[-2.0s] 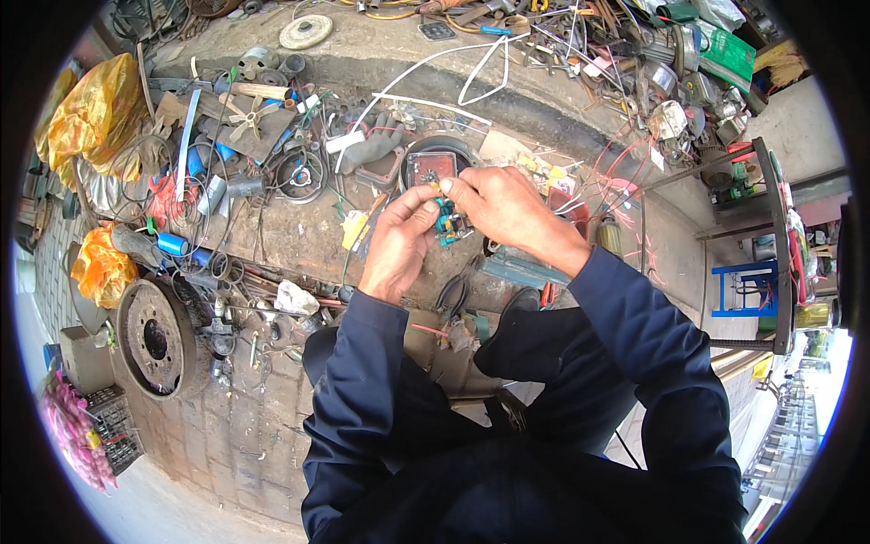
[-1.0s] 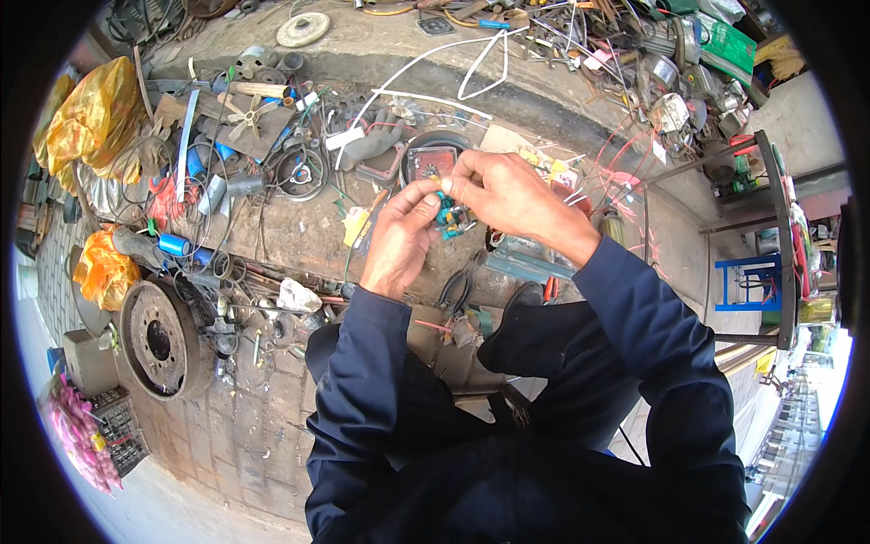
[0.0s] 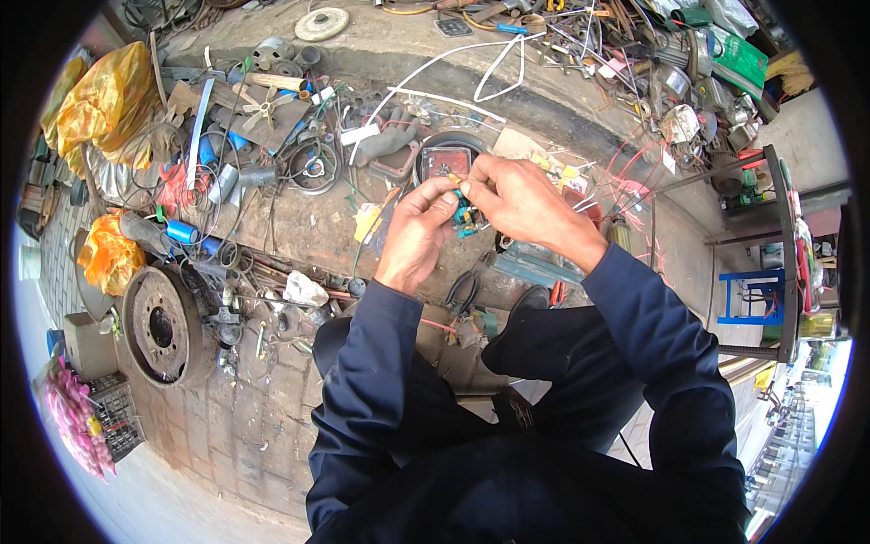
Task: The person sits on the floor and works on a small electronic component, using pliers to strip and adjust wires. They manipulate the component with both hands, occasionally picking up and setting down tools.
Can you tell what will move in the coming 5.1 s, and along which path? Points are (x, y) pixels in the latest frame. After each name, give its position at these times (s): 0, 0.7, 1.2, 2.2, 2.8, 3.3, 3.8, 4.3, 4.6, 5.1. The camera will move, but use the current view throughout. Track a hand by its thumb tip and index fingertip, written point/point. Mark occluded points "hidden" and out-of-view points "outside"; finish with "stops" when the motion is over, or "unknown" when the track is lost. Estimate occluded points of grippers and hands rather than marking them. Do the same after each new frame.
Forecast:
small teal terminal block with wires: (464, 212) (463, 210) (464, 209) (457, 214) (476, 186) (462, 74) (471, 56) stops
yellow-handled pliers: (555, 5) (555, 5) (555, 5) (555, 5) (555, 5) (555, 5) (555, 5) (555, 5) (554, 2) outside
left hand: (453, 195)/(462, 182) (452, 194)/(461, 180) (454, 195)/(460, 178) (450, 193)/(455, 184) (460, 169)/(464, 165) (451, 56)/(456, 59) (461, 43)/(462, 46) (467, 42)/(464, 50) (466, 43)/(464, 50) (458, 38)/(462, 44)
right hand: (467, 182)/(483, 188) (468, 180)/(479, 185) (474, 180)/(484, 183) (470, 191)/(479, 189) (527, 127)/(534, 132) (639, 25)/(641, 37) (593, 6)/(588, 8) (562, 16)/(561, 21) (556, 14)/(564, 18) outside

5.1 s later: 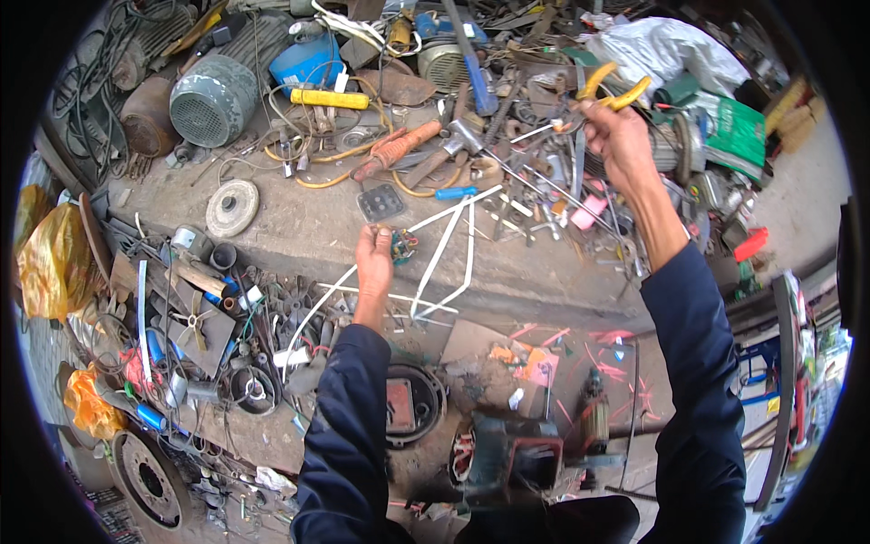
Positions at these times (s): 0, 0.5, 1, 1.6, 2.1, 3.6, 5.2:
small teal terminal block with wires: (401, 246) (447, 543) outside outside outside outside outside
yellow-handled pliers: (602, 101) outside outside outside outside outside outside
left hand: (385, 223)/(392, 228) outside/(446, 538) outside outside outside outside outside
right hand: (583, 102)/(587, 102) (505, 494)/(499, 484) outside outside outside outside outside

